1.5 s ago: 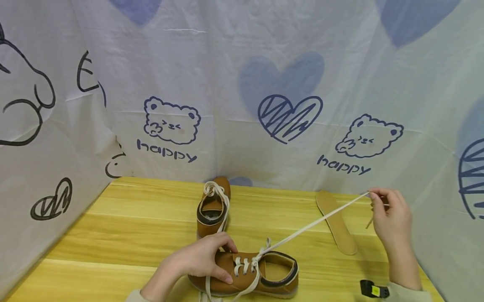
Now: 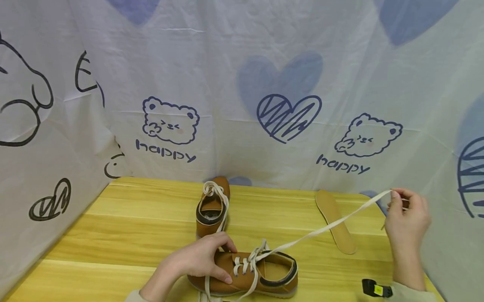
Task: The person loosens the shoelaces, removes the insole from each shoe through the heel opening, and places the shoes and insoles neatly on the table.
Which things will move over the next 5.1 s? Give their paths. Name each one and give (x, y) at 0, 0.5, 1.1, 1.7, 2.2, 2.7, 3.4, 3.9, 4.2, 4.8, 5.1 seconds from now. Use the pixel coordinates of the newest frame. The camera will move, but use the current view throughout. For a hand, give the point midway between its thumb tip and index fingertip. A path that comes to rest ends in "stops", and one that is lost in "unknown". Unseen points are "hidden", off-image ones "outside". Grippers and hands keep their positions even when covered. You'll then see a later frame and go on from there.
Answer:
white shoelace: (304, 237) (300, 245) (290, 247) (271, 252) (257, 254) (257, 254) (248, 261) (244, 263) stops
right hand: (386, 189) (357, 187) (317, 193) (283, 209) (276, 218) (267, 233) (246, 252) (243, 254) (247, 248) (248, 254) (249, 255)

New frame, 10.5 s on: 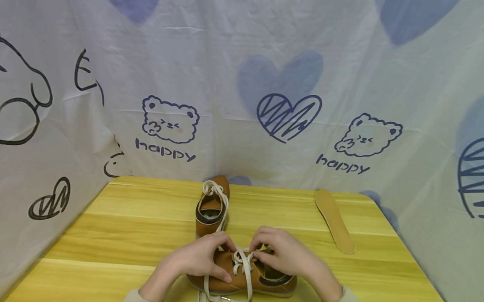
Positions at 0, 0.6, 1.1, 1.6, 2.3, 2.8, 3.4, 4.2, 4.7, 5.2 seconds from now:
white shoelace: (245, 260) (246, 258) (246, 259) (246, 259) (246, 259) (249, 256) (249, 256) (247, 260) (249, 257) (256, 252)
right hand: (249, 249) (252, 241) (252, 239) (249, 246) (250, 244) (257, 232) (254, 233) (254, 250) (260, 240) (274, 234)

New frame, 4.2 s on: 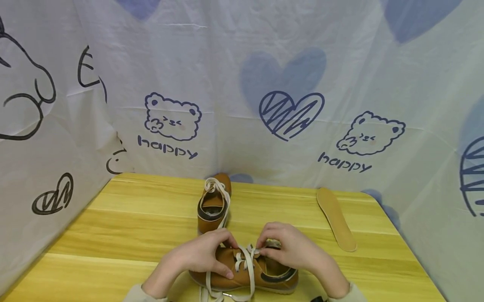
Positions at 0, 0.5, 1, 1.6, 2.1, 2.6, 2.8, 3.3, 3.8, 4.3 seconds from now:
white shoelace: (249, 257) (251, 254) (258, 249) (257, 250) (253, 253) (255, 251) (259, 248) (261, 247) (258, 249) (255, 251)
right hand: (256, 247) (262, 237) (276, 231) (269, 233) (258, 245) (265, 238) (273, 235) (282, 239) (272, 238) (265, 242)

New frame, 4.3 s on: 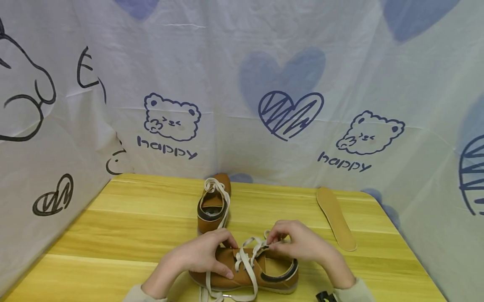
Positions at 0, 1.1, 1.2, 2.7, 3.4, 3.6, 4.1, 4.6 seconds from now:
white shoelace: (255, 251) (262, 247) (262, 247) (264, 247) (262, 248) (260, 249) (253, 253) (255, 251)
right hand: (265, 242) (288, 241) (286, 239) (291, 227) (285, 231) (276, 232) (262, 243) (265, 239)

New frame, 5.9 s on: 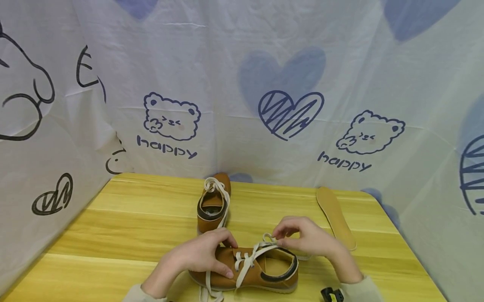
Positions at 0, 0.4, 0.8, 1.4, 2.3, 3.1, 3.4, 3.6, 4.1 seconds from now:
white shoelace: (259, 251) (253, 254) (252, 256) (261, 246) (286, 244) (276, 245) (276, 245) (276, 245) (258, 252)
right hand: (271, 235) (260, 246) (257, 247) (271, 231) (300, 219) (287, 214) (272, 230) (263, 241) (265, 246)

